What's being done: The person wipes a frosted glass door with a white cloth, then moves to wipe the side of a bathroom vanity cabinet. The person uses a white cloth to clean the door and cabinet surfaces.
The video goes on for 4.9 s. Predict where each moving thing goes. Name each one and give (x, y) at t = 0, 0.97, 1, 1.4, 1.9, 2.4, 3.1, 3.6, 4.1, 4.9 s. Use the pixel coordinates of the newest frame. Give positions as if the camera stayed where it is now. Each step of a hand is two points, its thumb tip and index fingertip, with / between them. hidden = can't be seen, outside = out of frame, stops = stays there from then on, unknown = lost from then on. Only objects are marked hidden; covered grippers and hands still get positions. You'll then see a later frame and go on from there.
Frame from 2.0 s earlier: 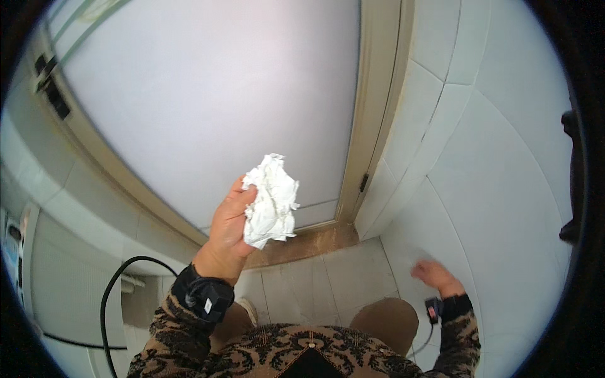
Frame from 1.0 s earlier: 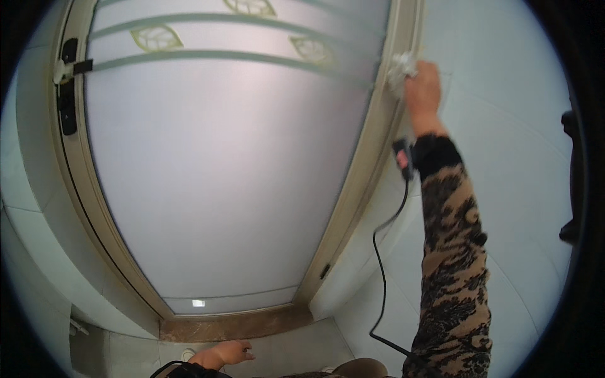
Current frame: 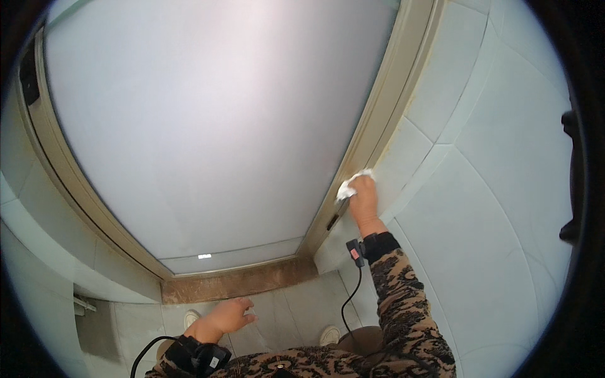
crumpled white cloth: (353, 183) (355, 185) (352, 189) (354, 82) outside (179, 44) outside (313, 22) outside outside
left hand: (257, 318)/(251, 306) (266, 320)/(259, 308) (266, 318)/(259, 306) (240, 304)/(234, 295) (235, 297)/(231, 287) (222, 288)/(218, 281) (227, 288)/(222, 277) (226, 267)/(222, 257) (234, 282)/(230, 269) (237, 292)/(228, 279)
right hand: (359, 188)/(355, 180) (354, 192)/(354, 189) (352, 195)/(351, 192) (358, 91)/(356, 83) outside (194, 37)/(182, 36) outside (320, 28)/(314, 18) outside outside

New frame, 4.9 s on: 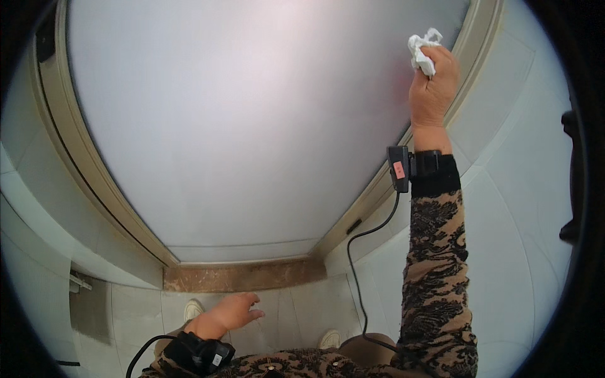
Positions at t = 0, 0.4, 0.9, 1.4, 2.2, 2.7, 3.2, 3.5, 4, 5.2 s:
crumpled white cloth: (423, 49) (348, 191) (273, 145) outside outside outside (150, 77) outside (123, 67) hidden
left hand: (261, 315)/(254, 302) (260, 318)/(254, 305) (258, 309)/(253, 298) (258, 308)/(254, 296) (258, 309)/(254, 296) (230, 289)/(226, 280) (230, 294)/(227, 283) (230, 297)/(228, 288) (222, 299)/(218, 286) (231, 298)/(231, 286)
right hand: (416, 62)/(422, 51) (348, 190)/(354, 186) (286, 141)/(283, 131) outside outside outside (168, 65)/(156, 62) outside (140, 51)/(126, 45) unknown

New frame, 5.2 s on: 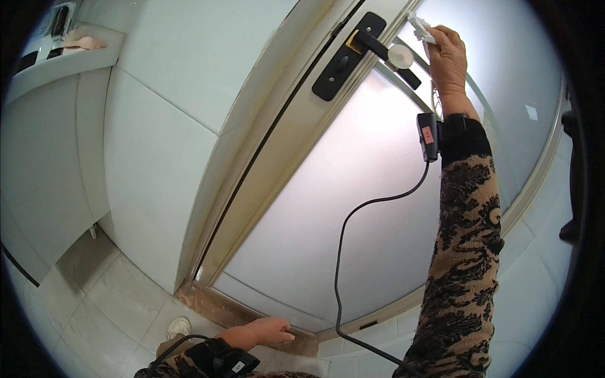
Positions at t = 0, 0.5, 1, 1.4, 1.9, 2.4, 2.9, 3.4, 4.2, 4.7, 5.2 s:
crumpled white cloth: (421, 30) (378, 57) (327, 151) (324, 64) (267, 156) (357, 109) (484, 150) (351, 187) (451, 190) (491, 192) (408, 228)
left hand: (292, 340)/(285, 331) (296, 345)/(288, 334) (300, 346)/(291, 339) (301, 346)/(292, 336) (300, 346)/(292, 337) (299, 352)/(291, 340) stops
right hand: (427, 39)/(422, 28) (388, 76)/(385, 53) (338, 163)/(333, 153) (333, 85)/(332, 76) (281, 172)/(277, 165) (364, 131)/(361, 116) (483, 155)/(484, 150) (357, 200)/(356, 194) (448, 197)/(451, 193) (485, 203)/(489, 196) (405, 241)/(407, 236)

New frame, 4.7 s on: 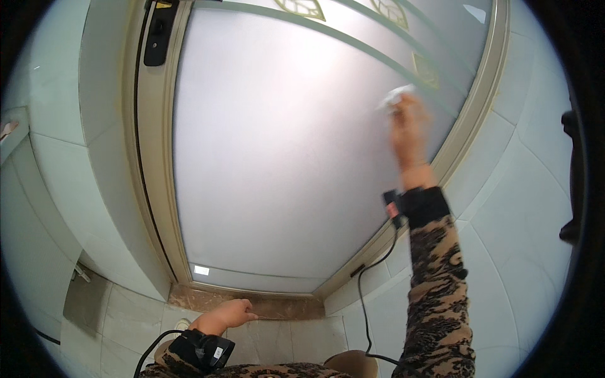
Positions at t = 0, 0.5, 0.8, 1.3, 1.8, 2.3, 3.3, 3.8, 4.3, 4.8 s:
crumpled white cloth: (396, 97) (301, 170) (408, 110) (350, 182) (447, 120) (417, 161) outside (229, 91) (211, 191) (209, 261)
left hand: (257, 318)/(248, 311) (259, 318)/(250, 311) (257, 319)/(249, 311) (254, 318)/(245, 311) (260, 320)/(250, 312) (280, 310)/(271, 300) (315, 318)/(300, 309) (289, 332)/(272, 319) (271, 336)/(257, 324) (256, 345)/(237, 335)
right hand: (394, 112)/(394, 102) (303, 183)/(301, 178) (405, 123)/(407, 116) (358, 185)/(357, 181) (444, 131)/(448, 124) (419, 158)/(423, 153) outside (236, 109)/(227, 101) (219, 212)/(213, 201) (222, 275)/(215, 268)

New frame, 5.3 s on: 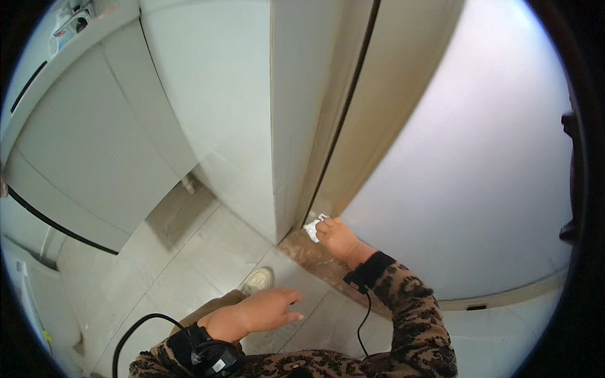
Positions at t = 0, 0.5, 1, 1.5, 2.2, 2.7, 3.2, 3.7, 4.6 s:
crumpled white cloth: (315, 227) hidden (495, 9) (478, 51) (406, 212) (484, 93) hidden (548, 64) (515, 193)
left hand: (301, 318)/(298, 302) (317, 314)/(312, 296) (367, 326)/(360, 305) (413, 339)/(398, 316) (411, 337)/(398, 314) (430, 321)/(412, 297) (440, 313)/(428, 292) (474, 322)/(461, 304) (498, 375)/(485, 346)

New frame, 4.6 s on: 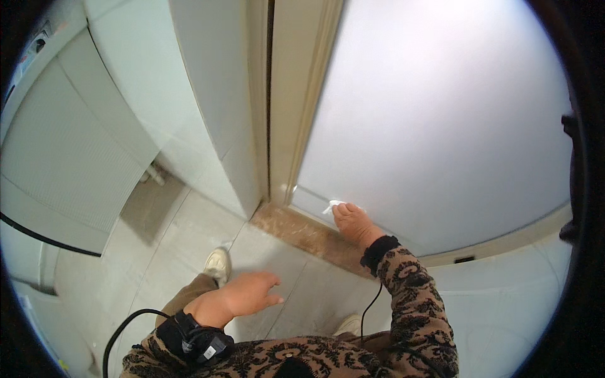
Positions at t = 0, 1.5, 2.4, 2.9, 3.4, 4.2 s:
crumpled white cloth: (335, 206) (297, 207) (368, 172) (531, 68) (382, 199) (443, 142)
left hand: (278, 303)/(275, 286) (233, 283)/(232, 270) (249, 276)/(246, 263) (254, 279)/(251, 265) (191, 102)/(165, 62) (188, 1)/outside
right hand: (341, 220)/(337, 213) (302, 220)/(298, 211) (376, 187)/(370, 180) (533, 92)/(531, 71) (382, 205)/(382, 203) (448, 153)/(448, 143)

